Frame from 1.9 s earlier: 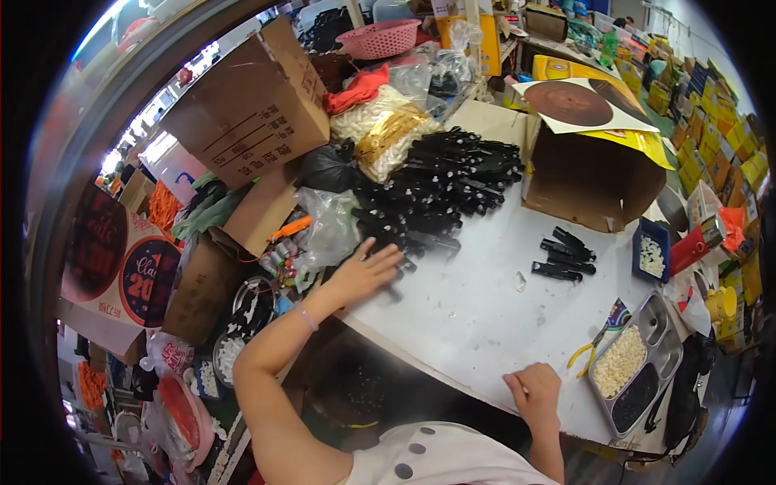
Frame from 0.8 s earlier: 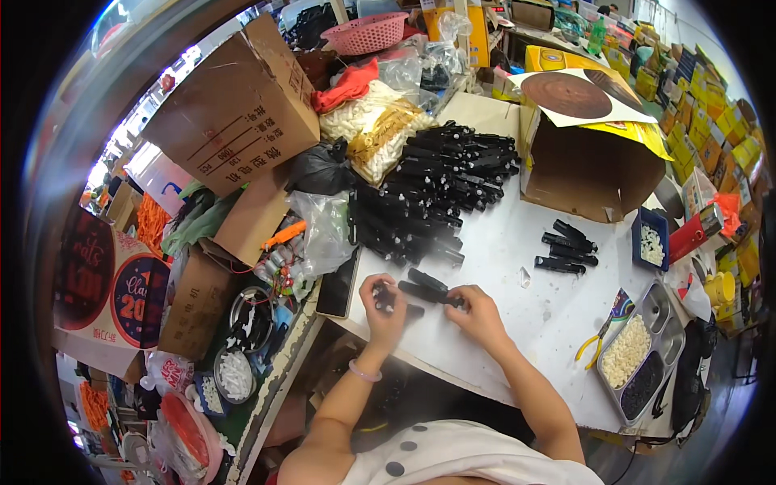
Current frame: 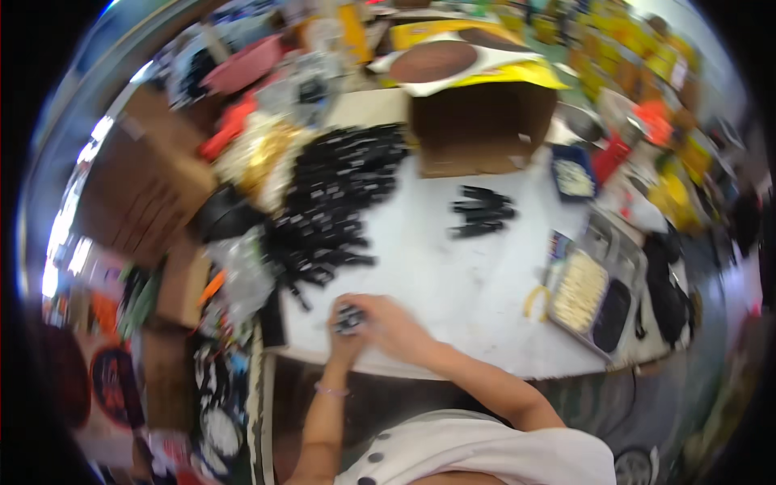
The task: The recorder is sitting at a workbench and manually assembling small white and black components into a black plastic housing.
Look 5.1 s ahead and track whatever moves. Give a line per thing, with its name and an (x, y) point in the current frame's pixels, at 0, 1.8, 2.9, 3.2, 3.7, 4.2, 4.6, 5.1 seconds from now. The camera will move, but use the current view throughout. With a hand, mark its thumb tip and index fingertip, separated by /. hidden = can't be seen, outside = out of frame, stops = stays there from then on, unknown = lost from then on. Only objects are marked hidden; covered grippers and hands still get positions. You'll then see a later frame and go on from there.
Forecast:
bunch of black plastic housings: (349, 319) (510, 353) (521, 354) stops
left hand: (374, 323)/(353, 296) (515, 359)/(514, 330) (522, 360)/(524, 328) stops
right hand: (358, 333)/(349, 301) (596, 319)/(600, 315) (554, 349)/(549, 335) (562, 348)/(552, 337) (580, 335)/(573, 329) (600, 324)/(605, 319) (599, 316)/(604, 310) (549, 353)/(549, 344)

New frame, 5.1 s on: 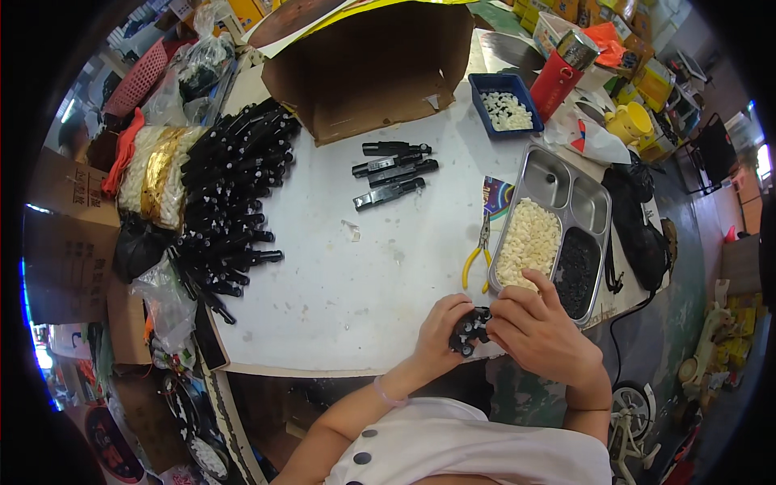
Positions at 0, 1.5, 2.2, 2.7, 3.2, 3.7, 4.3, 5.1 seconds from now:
right hand: (500, 337)/(497, 328) (515, 331)/(502, 337) (512, 325)/(494, 336) (573, 277)/(577, 267) (561, 280)/(565, 274) (563, 275)/(568, 270) (485, 328)/(485, 318) (501, 333)/(479, 330)

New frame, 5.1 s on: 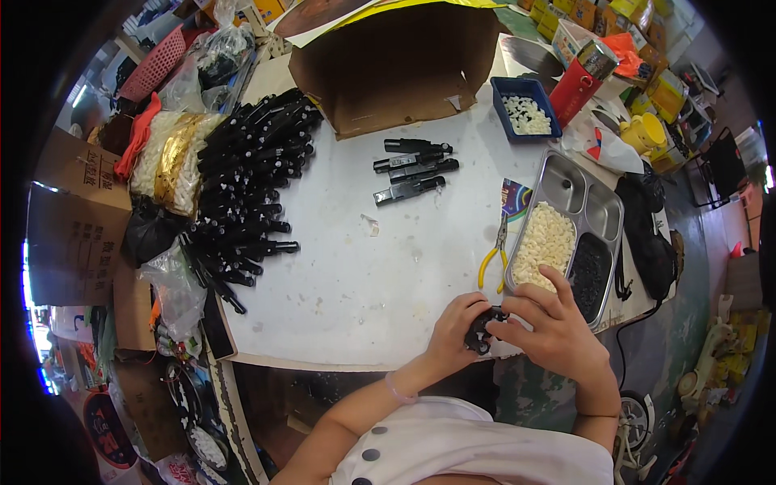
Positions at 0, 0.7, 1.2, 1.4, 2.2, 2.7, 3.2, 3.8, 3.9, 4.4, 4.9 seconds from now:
right hand: (516, 333)/(497, 330) (516, 325)/(493, 328) (521, 324)/(495, 330) (537, 320)/(525, 320) (700, 438)/(715, 383) unknown

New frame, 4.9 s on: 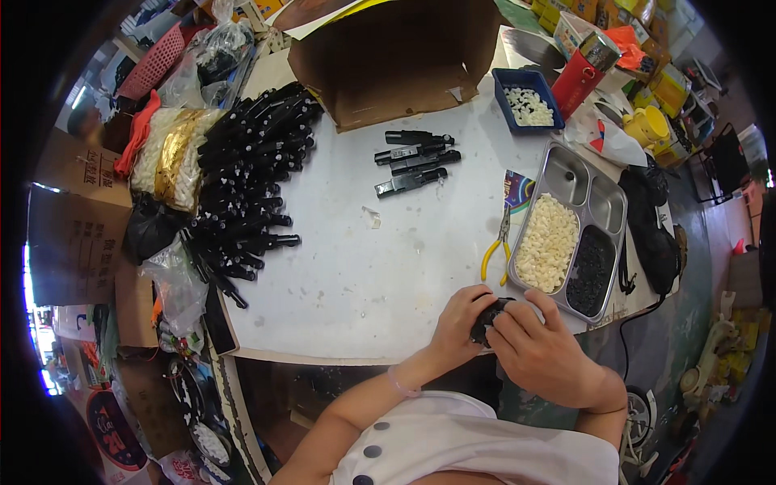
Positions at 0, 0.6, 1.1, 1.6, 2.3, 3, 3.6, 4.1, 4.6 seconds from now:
left hand: (500, 337)/(493, 296) (496, 330)/(493, 297) (491, 329)/(492, 297) (489, 327)/(490, 294) (488, 327)/(490, 296) (494, 329)/(493, 295) (494, 331)/(494, 297) (488, 327)/(484, 295) (484, 323)/(480, 290)
right hand: (506, 349)/(499, 333) (518, 346)/(499, 343) (568, 299)/(567, 287) (546, 260)/(551, 252) (525, 313)/(528, 306) (525, 314)/(535, 310) (532, 325)/(530, 314) (544, 285)/(548, 280) (541, 254)/(546, 249)

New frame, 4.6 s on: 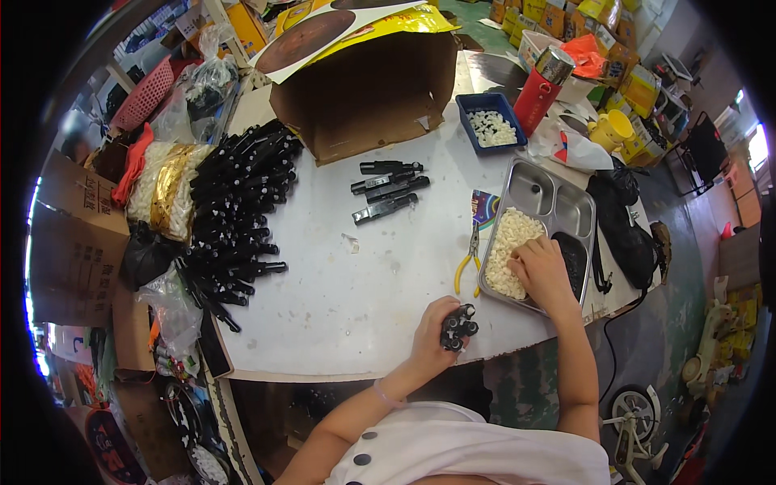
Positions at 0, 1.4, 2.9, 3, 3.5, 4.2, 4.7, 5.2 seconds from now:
right hand: (512, 265)/(516, 260) (494, 337)/(490, 329) (517, 266)/(520, 260) (509, 292)/(511, 283) (457, 334)/(464, 317) (477, 341)/(473, 326) (515, 275)/(521, 265) (512, 307)/(504, 304)

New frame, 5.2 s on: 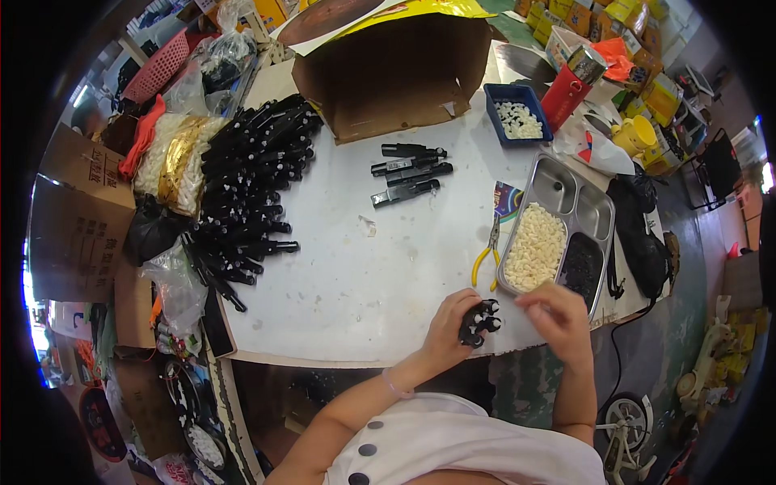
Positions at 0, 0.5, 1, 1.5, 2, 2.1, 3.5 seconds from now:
bunch of black plastic housings: (479, 323) (479, 322) (479, 322) (477, 316) (445, 197) (443, 194) (428, 194)
left hand: (483, 329)/(477, 297) (490, 342)/(478, 298) (492, 345)/(478, 297) (479, 331)/(475, 296) (452, 226)/(460, 182) (460, 222)/(460, 168) (275, 290)/(270, 263)
right hand: (530, 305)/(522, 300) (484, 348)/(482, 340) (483, 349)/(483, 335) (487, 352)/(491, 345) (464, 347)/(481, 345) (466, 343)/(483, 342) (388, 361)/(401, 356)

